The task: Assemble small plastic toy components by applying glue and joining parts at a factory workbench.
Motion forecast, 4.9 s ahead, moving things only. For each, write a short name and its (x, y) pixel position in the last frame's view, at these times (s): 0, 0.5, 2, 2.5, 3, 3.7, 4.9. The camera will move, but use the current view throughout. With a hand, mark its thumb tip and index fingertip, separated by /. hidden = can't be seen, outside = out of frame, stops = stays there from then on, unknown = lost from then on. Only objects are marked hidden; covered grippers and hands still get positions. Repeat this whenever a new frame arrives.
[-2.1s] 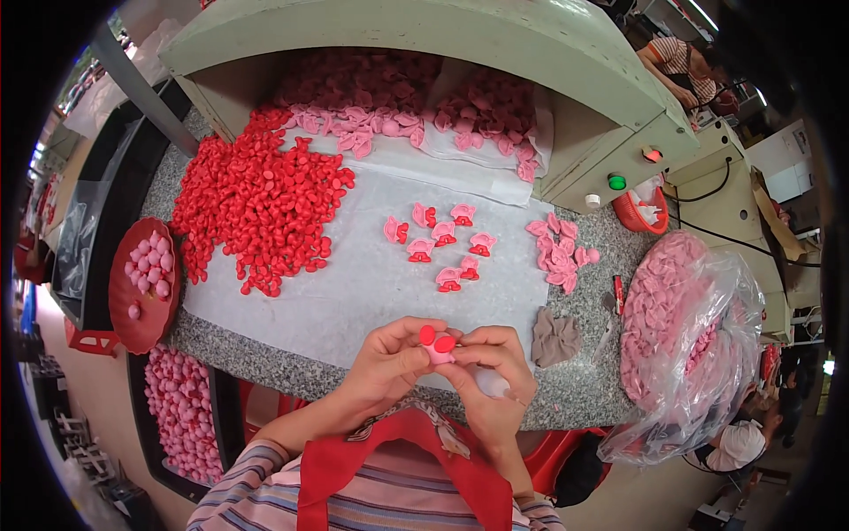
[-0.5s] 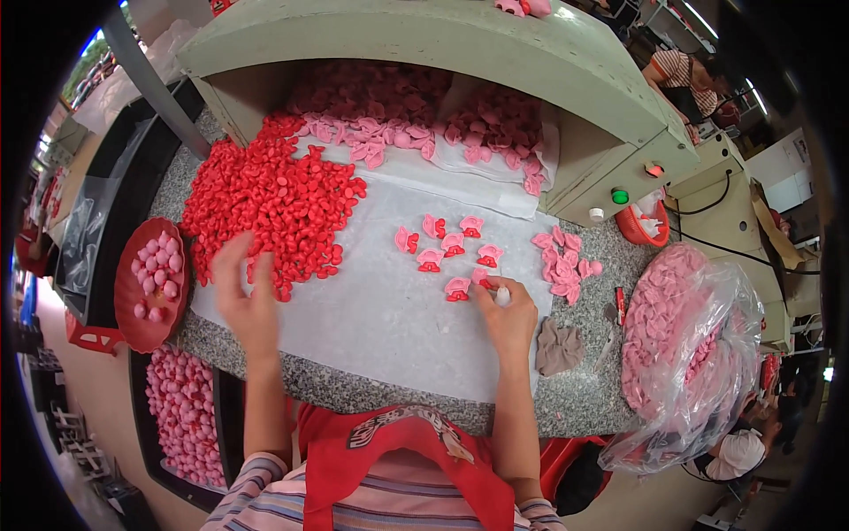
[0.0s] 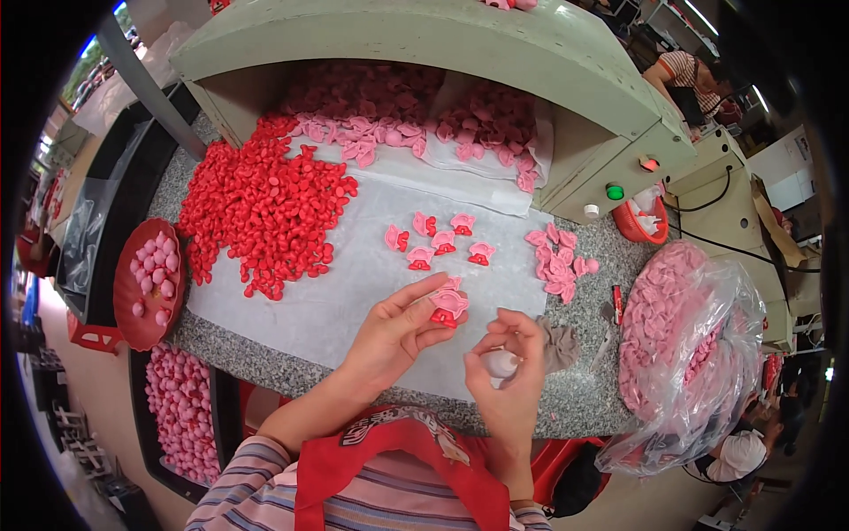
translucent glue squeeze bottle: (500, 364) (485, 398) (473, 410) (472, 406) (474, 400) (488, 397) (488, 400)
pink toy half with red feet: (447, 307) (424, 327) (430, 336) (429, 335) (429, 333) (422, 331) (415, 326)
left hand: (426, 300)/(443, 280) (399, 318)/(426, 301) (405, 331)/(430, 308) unknown
right hand: (467, 355)/(493, 318) (467, 397)/(487, 371) (454, 401)/(468, 383) (452, 399)/(464, 380) (454, 391)/(470, 371) (473, 391)/(484, 373) (470, 391)/(486, 371)

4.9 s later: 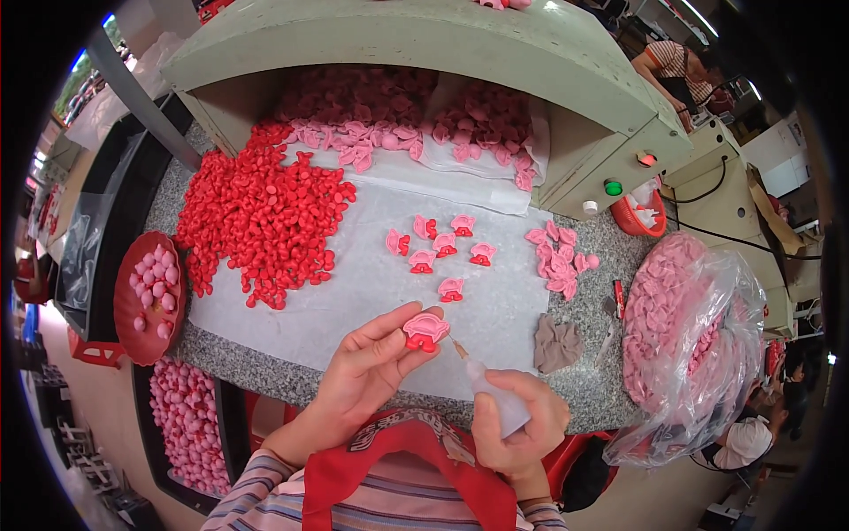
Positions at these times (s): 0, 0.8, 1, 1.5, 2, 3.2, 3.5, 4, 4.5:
translucent glue squeeze bottle: (499, 401) (480, 404) (480, 405) (479, 420) stops
right hand: (481, 392)/(496, 372) (462, 393)/(476, 376) (463, 395)/(475, 376) (461, 413)/(475, 391) stops

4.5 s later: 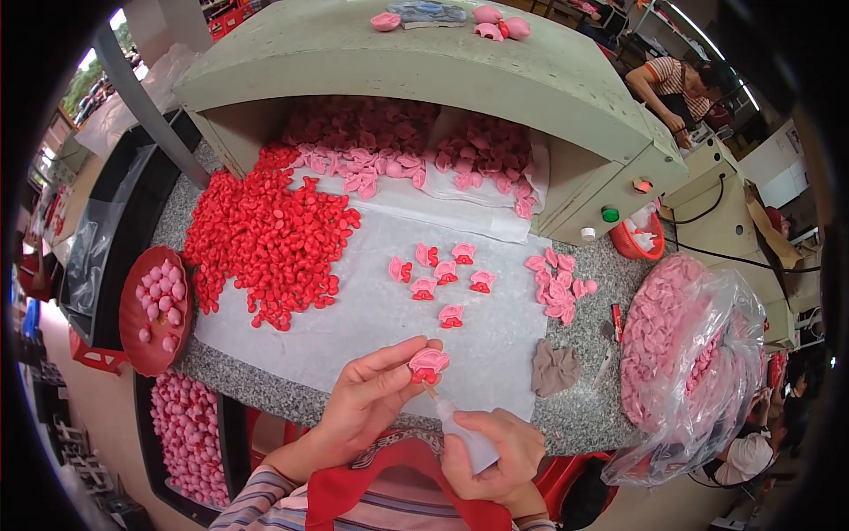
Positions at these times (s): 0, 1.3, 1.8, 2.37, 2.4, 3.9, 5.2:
translucent glue squeeze bottle: (470, 441) (472, 442) (515, 383) (511, 419) (505, 419) (511, 379) (505, 428)
pink toy half with red feet: (427, 365) (421, 359) (422, 349) (460, 361) (459, 360) (434, 353) (455, 382)
pink toy half shell: hidden hidden hidden hidden hidden (493, 367) (466, 392)
gray-brown wiping cloth: (554, 368) (554, 368) (554, 368) (501, 370) (494, 369) (584, 348) (584, 348)
left hand: (405, 369)/(423, 337) (396, 362)/(413, 331) (399, 354)/(416, 324) (443, 362)/(456, 339) (444, 362)/(457, 339) (407, 349)/(430, 330) (437, 392)/(454, 364)
right hand: (453, 433)/(467, 414) (452, 435)/(467, 414) (505, 383)/(508, 372) (493, 395)/(503, 379) (486, 396)/(495, 379) (503, 378)/(498, 363) (460, 407)/(476, 389)

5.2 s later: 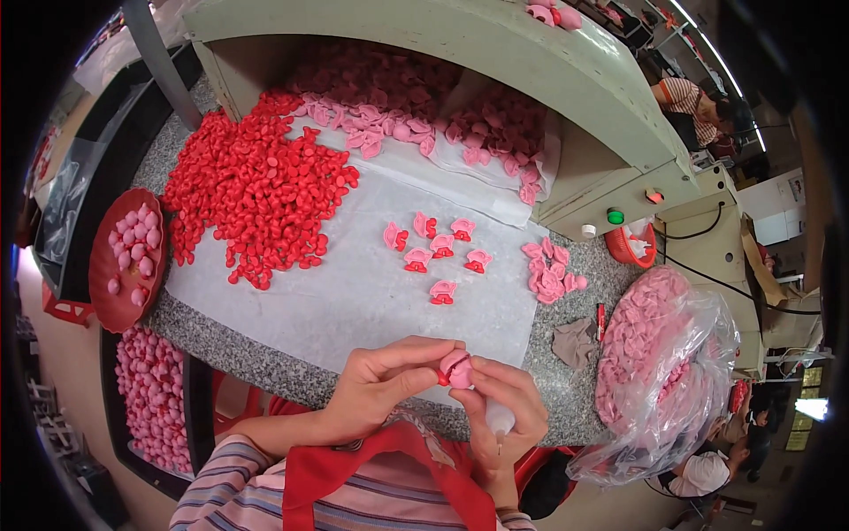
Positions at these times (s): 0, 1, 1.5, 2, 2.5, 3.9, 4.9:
translucent glue squeeze bottle: (499, 417) (492, 434) (490, 435) (482, 440) (467, 449) (484, 396) (512, 385)
pink toy half with red feet: (451, 364) (452, 375) (451, 377) (449, 380) (447, 384) (444, 365) (468, 378)
left hand: (431, 373)/(451, 345) (432, 388)/(455, 359) (429, 391)/(456, 361) (428, 389)/(455, 362) (434, 408)/(458, 368) (424, 368)/(439, 357) (472, 403)/(479, 359)
right hand: (453, 390)/(473, 374) (452, 402)/(470, 390) (450, 404)/(467, 393) (448, 403)/(464, 396) (443, 405)/(458, 403) (431, 385)/(460, 362) (478, 391)/(490, 361)

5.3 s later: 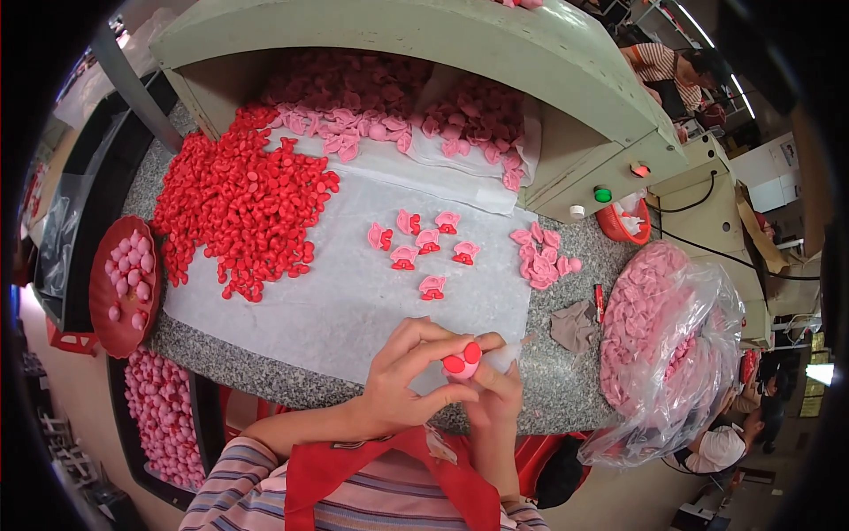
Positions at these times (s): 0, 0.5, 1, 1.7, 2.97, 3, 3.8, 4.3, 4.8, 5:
translucent glue squeeze bottle: (501, 358) (510, 352) (491, 398) (479, 400) (483, 388) (481, 388) (473, 391) (495, 398) (491, 388) (489, 389)
pink toy half with red feet: (462, 360) (469, 374) (455, 384) (447, 389) (425, 363) (425, 362) (432, 356) (437, 352) (433, 362) (430, 367)
pink toy half shell: (460, 373) (460, 368) (455, 372) hidden (440, 370) (440, 370) (446, 364) (450, 360) (446, 364) (443, 368)
gray-brown wiping cloth: (574, 327) (574, 327) (574, 327) (574, 327) (574, 327) (574, 327) (423, 340) (551, 319) stops
left hand: (468, 384)/(467, 341) (453, 387)/(467, 342) (452, 400)/(464, 359) (451, 393)/(458, 371) (423, 373)/(439, 347) (424, 373)/(439, 346) (421, 352)/(439, 338) (434, 361)/(452, 336) (437, 385)/(448, 340) (445, 396)/(449, 348)
right hand: (483, 365)/(483, 343) (479, 344)/(478, 349) (449, 439)/(468, 329) (427, 430)/(440, 353) (438, 381)/(447, 367) (438, 382)/(447, 366) (442, 369)/(454, 355) (456, 383)/(460, 365) (449, 370)/(453, 361) (443, 371)/(449, 366)

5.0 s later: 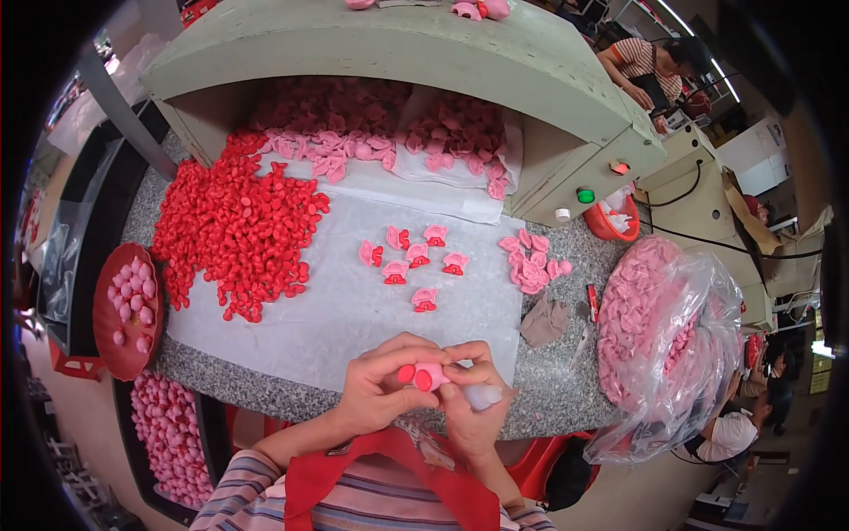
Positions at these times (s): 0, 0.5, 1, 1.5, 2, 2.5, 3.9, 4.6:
translucent glue squeeze bottle: (483, 394) (481, 379) (469, 385) (467, 385) (469, 370) (477, 376) (473, 384) (456, 395)
pink toy half with red feet: (423, 376) (437, 381) (434, 385) (431, 382) (429, 363) (441, 371) (436, 377) (425, 375)
pink toy half shell: (436, 376) hidden hidden hidden (420, 359) (431, 370) (427, 370) (423, 362)
left hand: (439, 402)/(440, 356) (453, 400)/(450, 364) (435, 387)/(439, 364) (433, 385)/(440, 365) (432, 379)/(421, 316) (415, 385)/(427, 361) (415, 384)/(426, 370) (398, 371)/(408, 364)
right hand: (437, 380)/(442, 374) (455, 382)/(456, 371) (434, 427)/(445, 352) (433, 417)/(446, 352) (436, 387)/(438, 341) (444, 381)/(449, 353) (435, 385)/(448, 361) (407, 386)/(428, 354)

